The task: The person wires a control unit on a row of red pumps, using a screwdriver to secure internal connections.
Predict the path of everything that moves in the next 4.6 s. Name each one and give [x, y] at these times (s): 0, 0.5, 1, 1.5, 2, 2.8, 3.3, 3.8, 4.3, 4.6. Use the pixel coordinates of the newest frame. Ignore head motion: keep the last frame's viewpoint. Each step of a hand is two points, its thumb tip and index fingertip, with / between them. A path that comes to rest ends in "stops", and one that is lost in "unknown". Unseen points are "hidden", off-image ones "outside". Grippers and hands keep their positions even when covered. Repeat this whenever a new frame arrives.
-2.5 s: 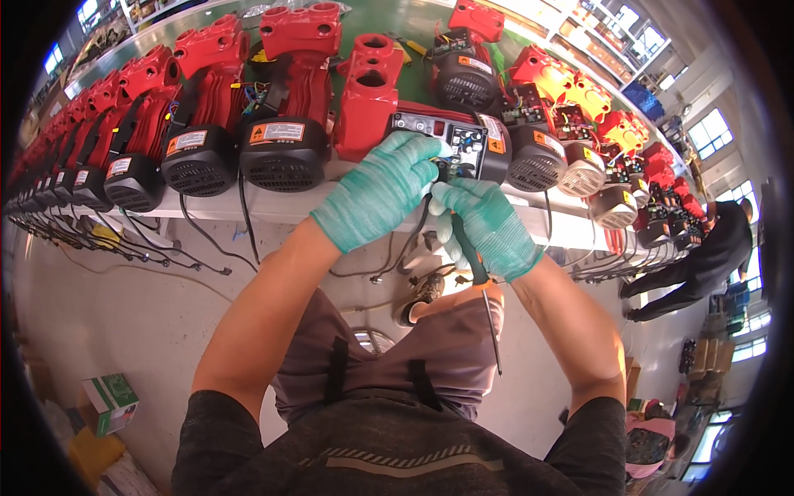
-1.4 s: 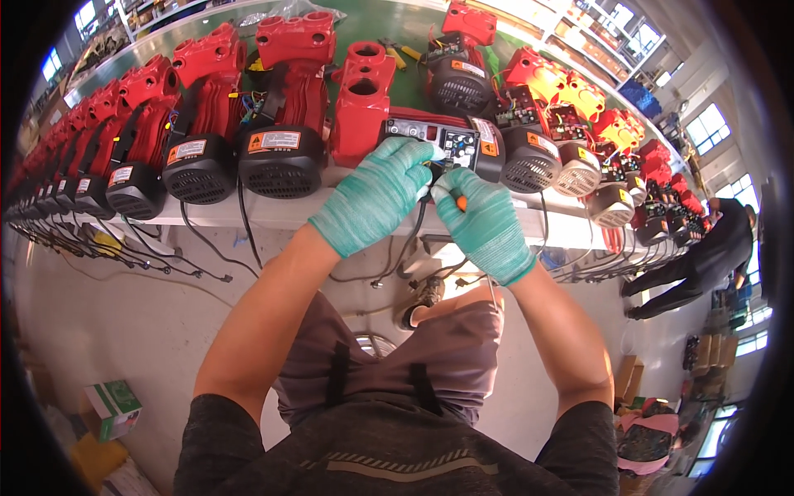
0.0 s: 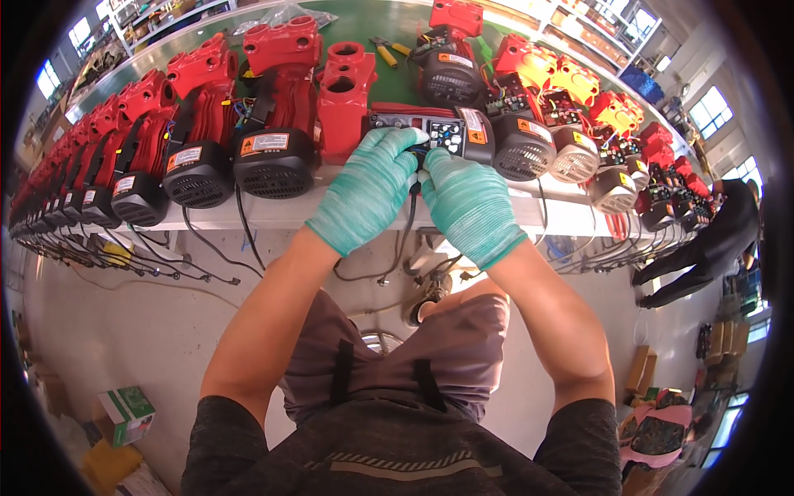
screwdriver with orange and black handle: hidden [535, 250] [555, 272] [568, 286] [587, 279] [576, 253] [568, 204] [540, 174] [547, 232] [534, 224]
left hand: [408, 174]/[417, 159] [410, 169]/[412, 157] [407, 167]/[410, 151] [403, 167]/[405, 151] [402, 165]/[403, 150] [401, 162]/[409, 149] [412, 158]/[415, 139] [404, 163]/[416, 142] [408, 161]/[417, 145] [408, 165]/[419, 150]
right hand: [430, 177]/[439, 172] [542, 202]/[540, 181] [572, 228]/[572, 207] [590, 244]/[593, 223] [621, 252]/[627, 231] [610, 227]/[619, 207] [603, 180]/[613, 164] [552, 164]/[551, 133] [576, 277]/[626, 249] [555, 262]/[600, 246]

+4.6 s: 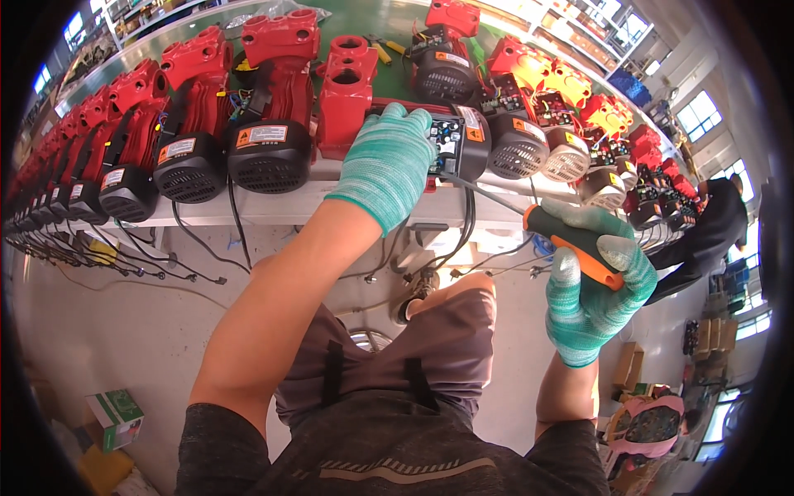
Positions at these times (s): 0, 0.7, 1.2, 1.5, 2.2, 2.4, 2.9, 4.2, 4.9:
screwdriver with orange and black handle: [536, 219] [509, 224] [501, 215] [498, 218] [482, 224] [488, 221] [495, 220] [492, 230] [498, 216]
right hand: [555, 256]/[599, 240] [510, 270]/[539, 248] [512, 289]/[536, 227] [514, 294]/[527, 229] [509, 298]/[504, 244] [512, 284]/[518, 228] [520, 282]/[528, 231] [531, 272]/[535, 251] [521, 254]/[515, 244]

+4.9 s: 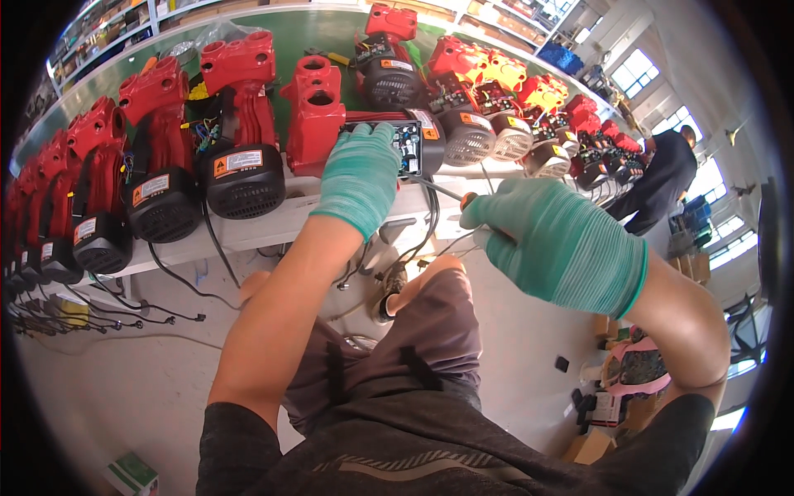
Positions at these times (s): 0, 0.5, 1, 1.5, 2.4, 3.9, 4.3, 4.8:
screwdriver with orange and black handle: [470, 202] [470, 198] [465, 194] [450, 190] [466, 254] [470, 249] [449, 239] [389, 194]
left hand: [389, 158]/[389, 145] [379, 161]/[383, 150] [377, 168]/[383, 156] [378, 166]/[382, 155] [375, 175]/[372, 159] [320, 192]/[316, 190] [357, 207]/[351, 198] [335, 182]/[338, 187]
right hand: [496, 230]/[487, 223] [501, 221]/[480, 212] [495, 208]/[474, 215] [494, 238]/[477, 228] [487, 288]/[477, 277] [463, 259]/[458, 243] [426, 240]/[432, 234] [369, 183]/[371, 165]

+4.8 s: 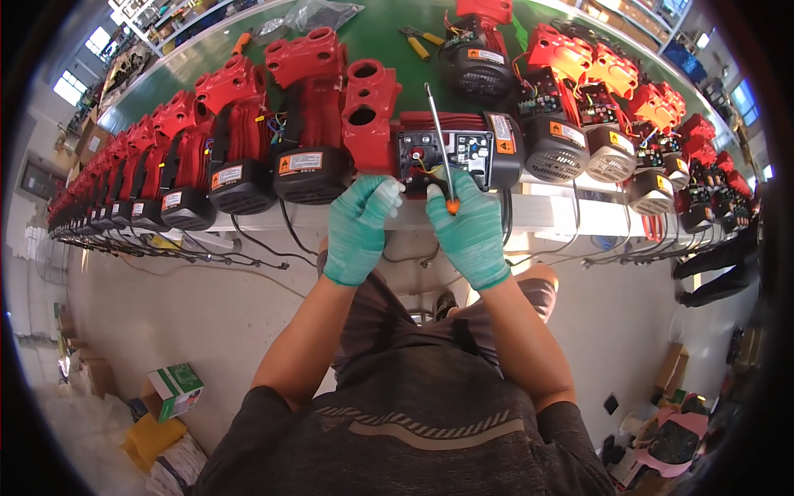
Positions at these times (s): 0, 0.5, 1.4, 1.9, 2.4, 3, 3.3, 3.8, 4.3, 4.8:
screwdriver with orange and black handle: [453, 203] [428, 195] [472, 215] [466, 207] [473, 199] [476, 201] [486, 203] [595, 266] hidden hidden
left hand: [394, 187]/[400, 190] [384, 182]/[391, 185] [442, 208]/[440, 200] [418, 178]/[420, 164] [430, 190]/[437, 173] [429, 188]/[433, 177] [435, 187]/[437, 177] [425, 190]/[426, 183] [432, 194]/[433, 181] [448, 227]/[454, 204]
right hand: [433, 190]/[439, 170] [407, 189]/[413, 186] [442, 217]/[433, 183] [445, 196]/[449, 192] [449, 191]/[441, 192] [452, 187]/[450, 201] [473, 189]/[464, 198] [591, 280]/[596, 246] [585, 196]/[589, 178] [422, 60]/[409, 52]

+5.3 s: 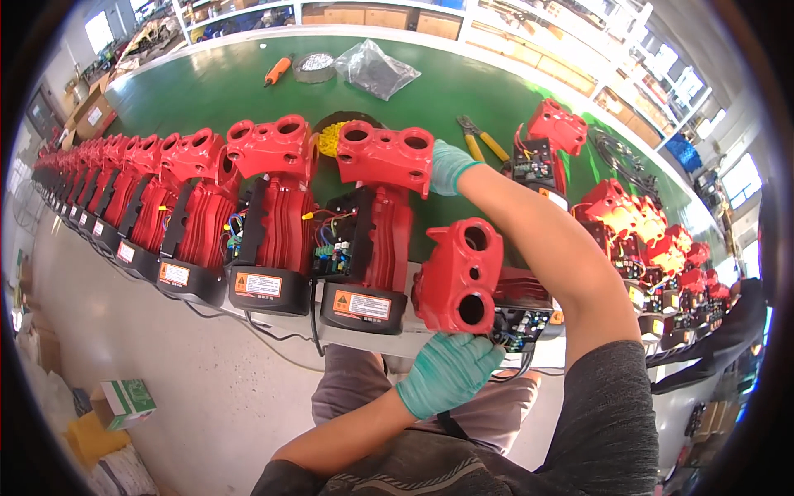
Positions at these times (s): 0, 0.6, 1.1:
black cylindrical capacitor: hidden [527, 210] [486, 395]
left hand: [485, 367]/[497, 350] [489, 347]/[494, 337] [487, 327]/[487, 321]
right hand: [414, 182]/[408, 161] [529, 233]/[530, 236] [499, 408]/[465, 389]

